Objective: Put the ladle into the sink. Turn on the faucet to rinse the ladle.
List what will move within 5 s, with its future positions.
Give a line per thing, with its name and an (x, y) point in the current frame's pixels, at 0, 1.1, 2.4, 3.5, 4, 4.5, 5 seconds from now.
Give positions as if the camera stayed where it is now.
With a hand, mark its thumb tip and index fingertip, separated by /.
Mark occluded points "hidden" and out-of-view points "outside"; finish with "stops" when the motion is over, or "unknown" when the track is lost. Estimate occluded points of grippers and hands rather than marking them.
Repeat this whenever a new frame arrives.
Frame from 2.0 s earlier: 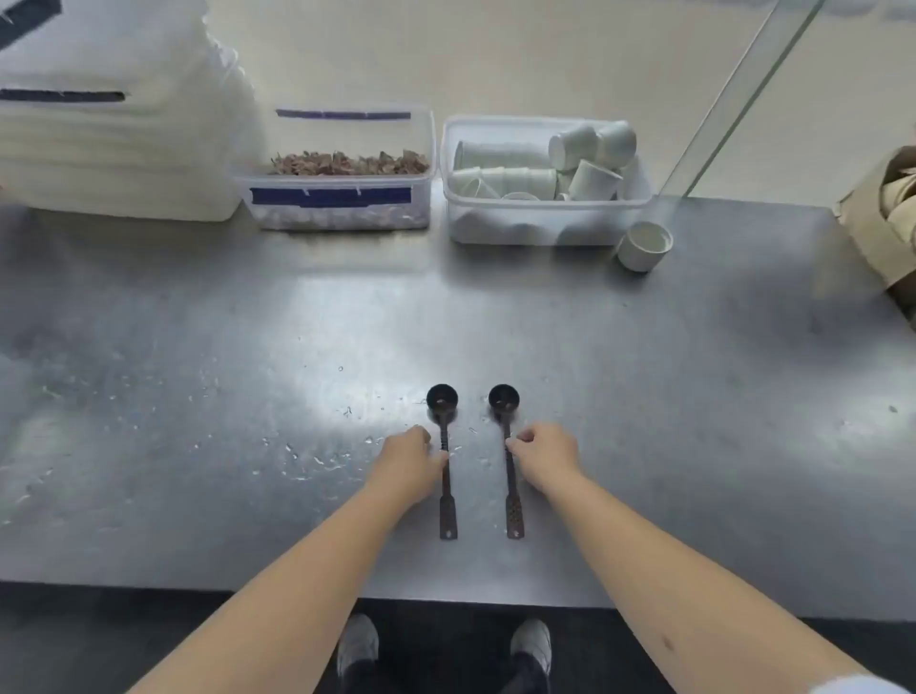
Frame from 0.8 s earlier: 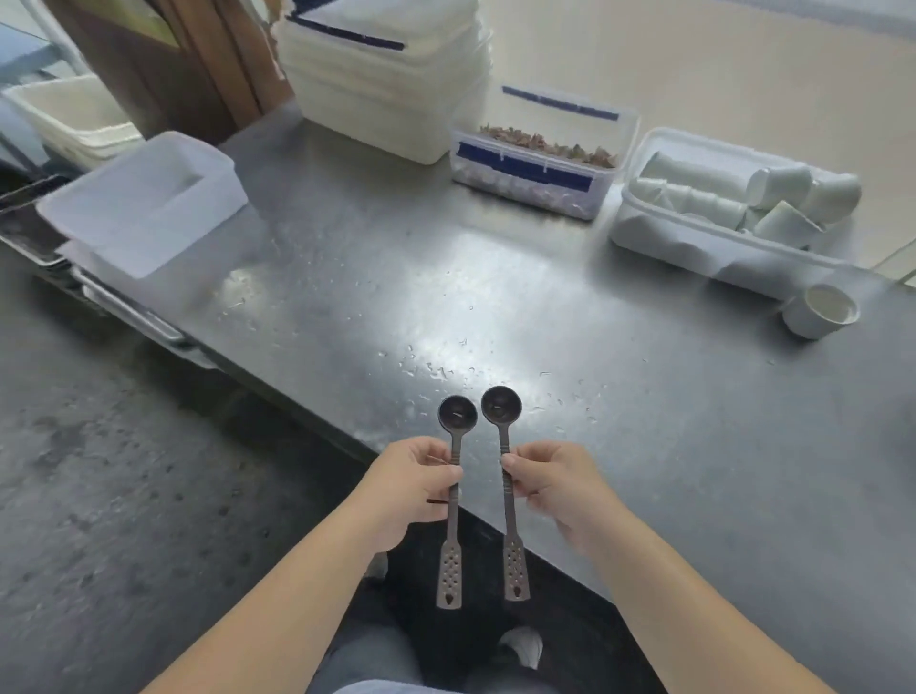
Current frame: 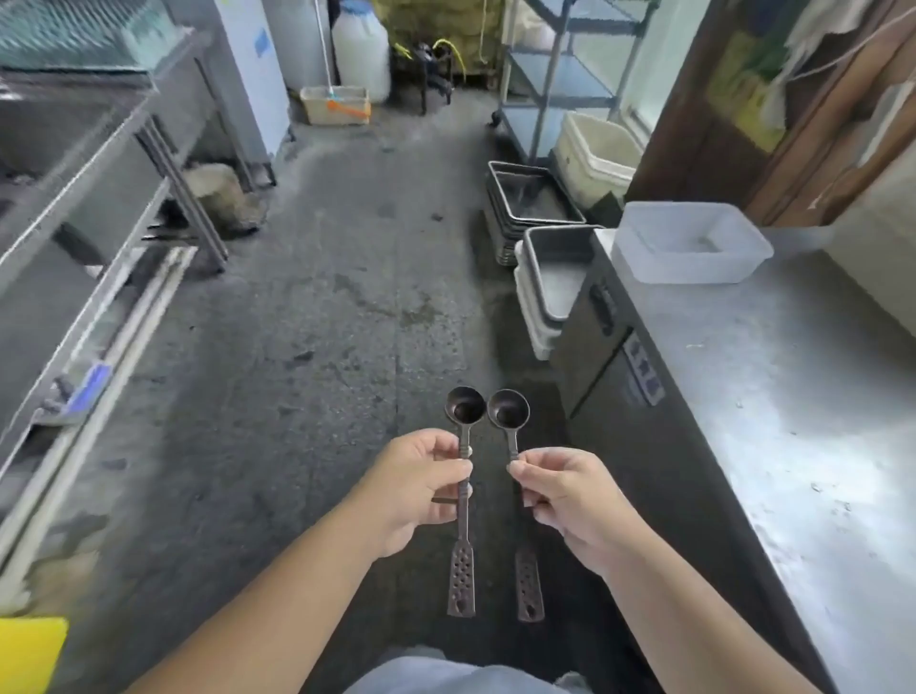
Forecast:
dark brown long-handled ladle: (464, 501) (0, 292) outside outside outside stops
dark brown long-handled ladle: (518, 504) (65, 284) outside outside outside stops
left hand: (473, 466)/(473, 456) (33, 320)/(26, 309) outside outside outside outside outside
right hand: (508, 468)/(512, 483) (68, 305)/(67, 303) outside outside outside outside outside

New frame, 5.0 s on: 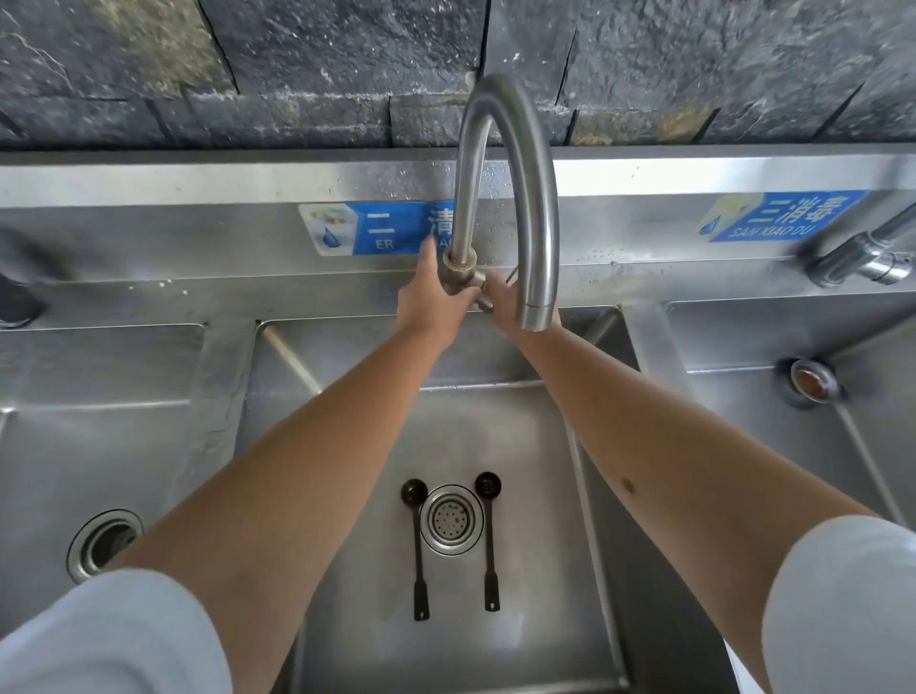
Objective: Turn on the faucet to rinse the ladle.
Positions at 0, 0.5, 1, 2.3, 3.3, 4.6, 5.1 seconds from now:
dark brown long-handled ladle: (490, 541) (490, 541) (489, 539) (529, 587) (508, 402) (499, 330) (533, 571)
left hand: (476, 284)/(438, 241) (438, 557)/(430, 528) (480, 542)/(481, 525) (506, 507)/(531, 517) (502, 361)/(522, 337) (500, 340)/(515, 322) (508, 496)/(511, 479)
right hand: (495, 282)/(496, 308) (485, 524)/(478, 541) (487, 539)/(483, 538) (526, 572)/(509, 585) (502, 430)/(489, 421) (502, 355)/(485, 374) (537, 601)/(512, 610)

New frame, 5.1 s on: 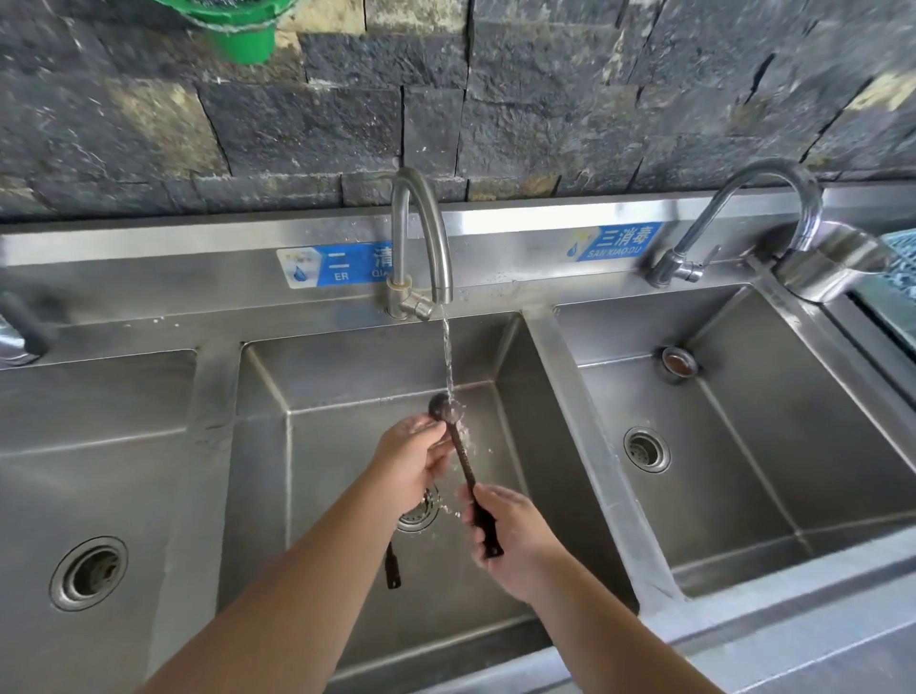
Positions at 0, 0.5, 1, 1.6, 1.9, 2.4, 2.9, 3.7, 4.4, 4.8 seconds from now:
dark brown long-handled ladle: (391, 558) (391, 558) (391, 558) (391, 558) (391, 558) (391, 558) (391, 558) (421, 529) (485, 530) (465, 471)
dark brown long-handled ladle: (467, 474) (521, 486) (674, 449) (659, 507) (652, 510) (655, 490) stops
left hand: (446, 431)/(447, 421) (519, 495)/(526, 485) (664, 453)/(665, 445) (658, 507)/(655, 508) (651, 499)/(642, 498) (629, 414)/(604, 376) (399, 494)/(380, 484) (400, 493)/(405, 490) (454, 470)/(454, 485) (447, 438)/(455, 441)
right hand: (471, 493)/(454, 499) (524, 521)/(510, 523) (666, 465)/(656, 469) (653, 497)/(650, 503) (651, 501)/(653, 508) (622, 417)/(632, 374) (402, 502)/(412, 465) (408, 507)/(399, 503) (465, 505)/(455, 507) (450, 452)/(439, 448)

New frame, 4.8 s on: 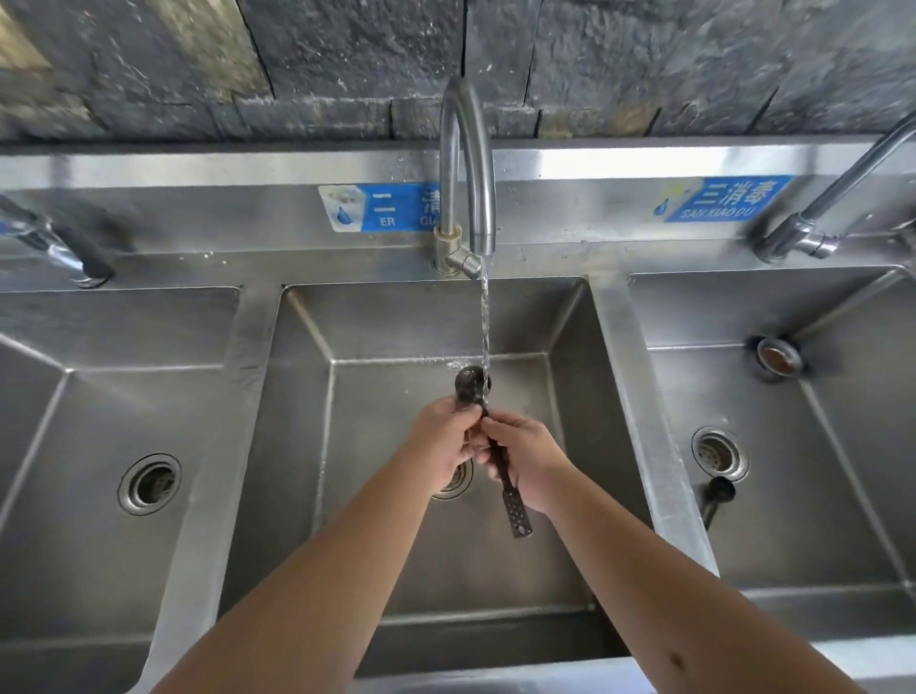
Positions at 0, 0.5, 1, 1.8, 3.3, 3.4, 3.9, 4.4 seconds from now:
dark brown long-handled ladle: (495, 451) (484, 348) (474, 336) (498, 452) (636, 488) (688, 479) (732, 482) (675, 499)
left hand: (480, 413)/(488, 417) (472, 313)/(484, 307) (464, 301)/(478, 299) (481, 391)/(490, 382) (637, 457)/(640, 454) (687, 451)/(693, 446) (721, 477)/(729, 468) (675, 490)/(672, 483)
right hand: (480, 429)/(469, 423) (480, 318)/(465, 321) (459, 321)/(449, 319) (491, 436)/(479, 435) (630, 481)/(622, 475) (682, 478)/(675, 474) (726, 484)/(725, 484) (677, 492)/(672, 498)

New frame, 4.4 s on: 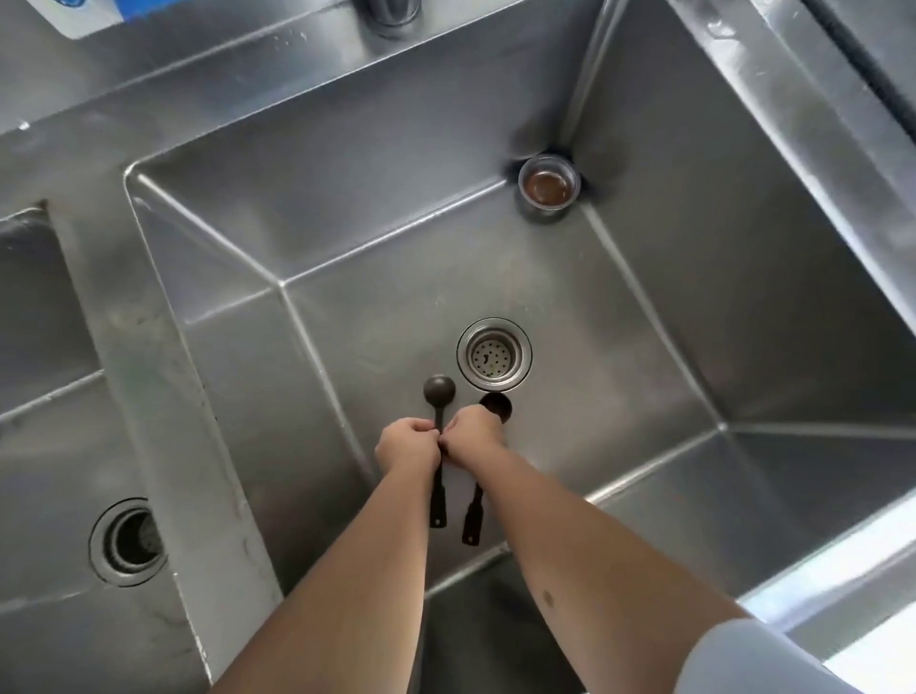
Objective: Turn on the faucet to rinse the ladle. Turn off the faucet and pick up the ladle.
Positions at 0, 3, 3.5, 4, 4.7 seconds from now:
dark brown long-handled ladle: (438, 451) hidden (389, 465) stops
left hand: (437, 437)/(437, 425) outside outside outside (383, 669)/(335, 490)

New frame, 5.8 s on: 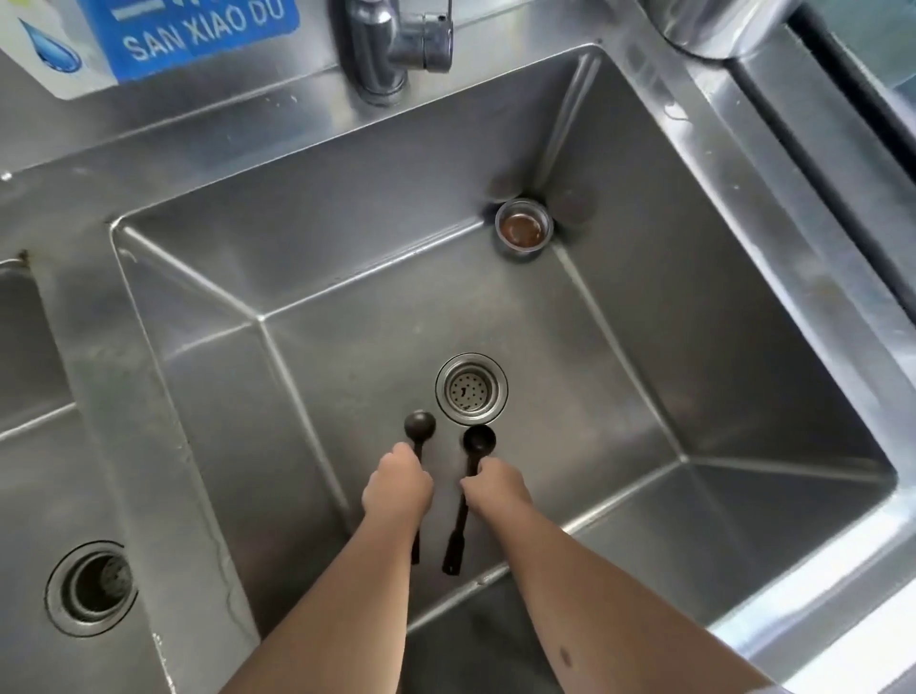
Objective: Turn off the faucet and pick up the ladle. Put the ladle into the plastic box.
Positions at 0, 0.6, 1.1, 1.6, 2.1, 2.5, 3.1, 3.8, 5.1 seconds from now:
dark brown long-handled ladle: (418, 485) (373, 507) (342, 673) outside hidden hidden hidden hidden hidden
dark brown long-handled ladle: (465, 498) (528, 520) (531, 658) outside hidden hidden hidden hidden hidden
left hand: (415, 472)/(408, 468) (377, 455)/(401, 453) (401, 561)/(395, 558) outside outside unknown
right hand: (470, 483)/(471, 484) (499, 451)/(505, 478) (488, 549)/(482, 595) (508, 673)/(487, 673) unknown

